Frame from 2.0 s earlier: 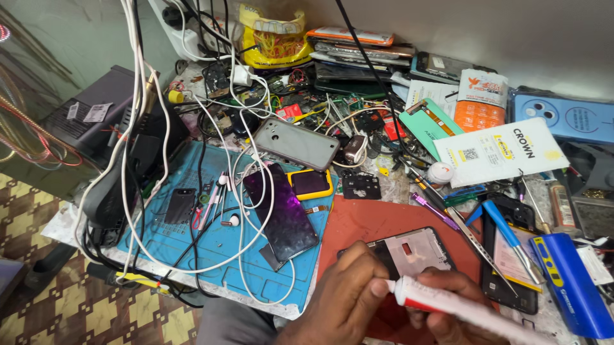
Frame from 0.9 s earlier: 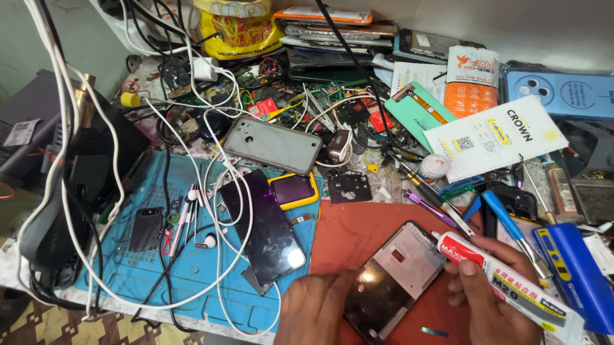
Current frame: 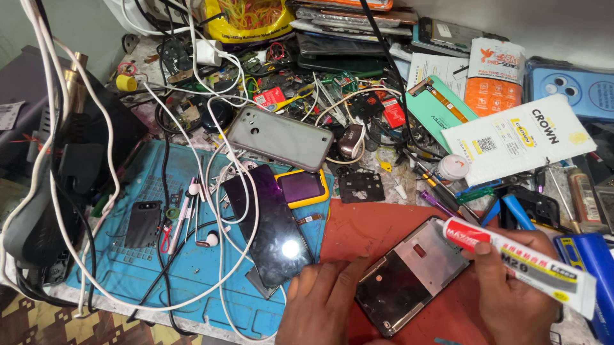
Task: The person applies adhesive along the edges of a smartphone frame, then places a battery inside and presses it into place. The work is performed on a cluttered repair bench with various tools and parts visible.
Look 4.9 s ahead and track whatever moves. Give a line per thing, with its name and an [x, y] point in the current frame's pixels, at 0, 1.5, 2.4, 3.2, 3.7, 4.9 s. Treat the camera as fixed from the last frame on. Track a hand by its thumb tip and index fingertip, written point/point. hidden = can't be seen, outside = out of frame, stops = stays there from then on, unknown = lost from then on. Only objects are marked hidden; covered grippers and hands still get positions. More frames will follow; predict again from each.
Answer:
white and red adhesive tube: [518, 263] [508, 257] [502, 259] [498, 264] [494, 270] [477, 282]
right hand: [482, 241]/[495, 237] [475, 237]/[473, 243] [471, 241]/[471, 247] [464, 246]/[471, 247] [460, 253]/[470, 255] [449, 268]/[457, 261]

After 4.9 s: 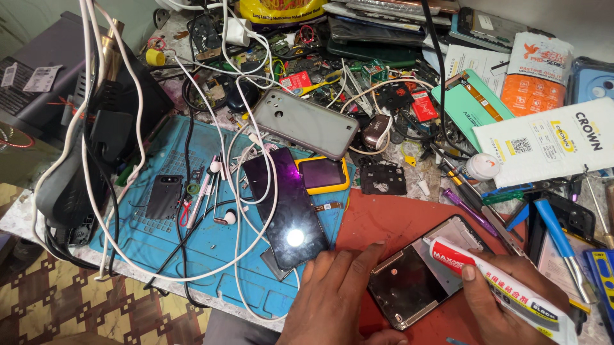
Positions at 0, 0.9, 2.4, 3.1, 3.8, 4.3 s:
white and red adhesive tube: [499, 286] [482, 295] [493, 293] [475, 298] [458, 302] [452, 303]
left hand: [405, 344]/[372, 242] [402, 344]/[373, 245] [389, 339]/[358, 240] stops
right hand: [470, 268]/[478, 262] [455, 278]/[460, 265] [459, 274]/[471, 274] [443, 281]/[452, 279] [434, 288]/[446, 282] [434, 289]/[446, 287]

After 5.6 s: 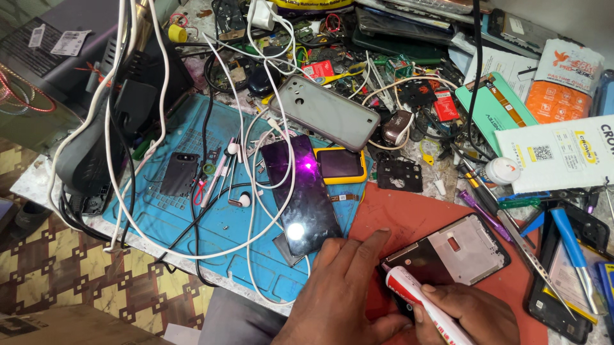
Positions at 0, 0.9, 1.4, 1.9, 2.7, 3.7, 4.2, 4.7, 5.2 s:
white and red adhesive tube: [427, 309] [431, 306] [454, 301] [453, 302] [546, 279] [472, 274] [473, 274] [475, 275] [477, 279]
black and silver smartphone frame: [444, 263] [444, 263] [446, 262] [445, 262] [446, 287] [435, 286] stops
right hand: [417, 300]/[429, 290] [420, 296]/[437, 291] [439, 291]/[450, 283] [442, 295]/[452, 289] [520, 270]/[525, 258] [436, 264]/[438, 260] [438, 265]/[439, 262] [440, 267]/[440, 263] [441, 272]/[444, 271]

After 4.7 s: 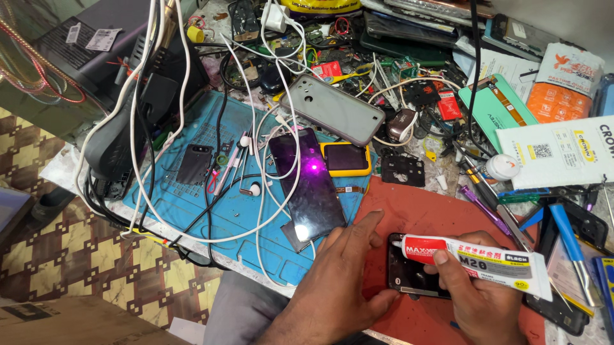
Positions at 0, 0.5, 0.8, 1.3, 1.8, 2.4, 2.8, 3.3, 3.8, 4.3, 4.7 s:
white and red adhesive tube: [475, 262] [477, 266] [480, 267] [481, 270] [480, 273] [479, 278] stops
black and silver smartphone frame: [436, 269] [439, 270] [440, 271] [443, 269] [445, 269] [448, 265] stops
left hand: [394, 302]/[376, 214] [394, 300]/[376, 214] [394, 300]/[376, 214] [394, 300]/[376, 214] [393, 301]/[378, 214] [395, 308]/[382, 213] [395, 307]/[385, 214] stops
right hand: [441, 254]/[442, 251] [442, 259]/[445, 259] [443, 259]/[446, 258] [444, 262]/[443, 265] [445, 265]/[445, 265] [441, 273]/[436, 267] [442, 274]/[436, 268] [442, 276]/[437, 272] [443, 278]/[436, 274] stops

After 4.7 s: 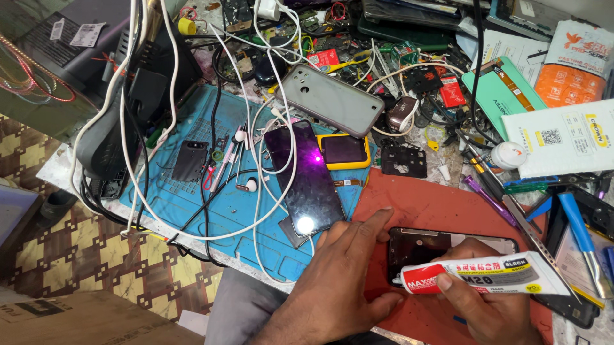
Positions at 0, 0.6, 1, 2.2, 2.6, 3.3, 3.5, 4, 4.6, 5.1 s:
white and red adhesive tube: [482, 276] [586, 282] [599, 284] [539, 205] [520, 201] [518, 200] [518, 202] [517, 203] [516, 208] [511, 213]
black and silver smartphone frame: [451, 262] [458, 270] [472, 270] [402, 242] stops
left hand: [397, 306]/[386, 209] [405, 271]/[388, 211] [446, 282]/[458, 231] [404, 228]/[378, 230] [403, 227]/[382, 231] stops
right hand: [443, 275]/[435, 273] [604, 285]/[576, 277] outside/[591, 284] [492, 200]/[485, 204] [478, 195]/[469, 200] [477, 198]/[467, 205] [474, 200]/[466, 208] [475, 203]/[467, 209] [471, 210]/[466, 215] [470, 218]/[464, 221]

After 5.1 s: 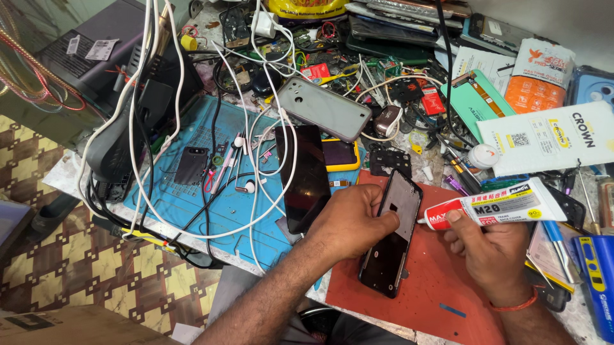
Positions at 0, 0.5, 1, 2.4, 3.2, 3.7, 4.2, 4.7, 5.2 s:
white and red adhesive tube: [491, 207] [487, 215] [486, 221] [491, 252] [488, 262] [485, 266] [481, 274] [476, 279] [474, 286]
right hand: [455, 213]/[450, 217] [453, 222]/[447, 227] [448, 230]/[445, 236] [451, 247]/[445, 252] [447, 260]/[447, 259] [444, 265]/[442, 263] [441, 273]/[435, 274] [438, 283]/[429, 275] [433, 291]/[425, 281]

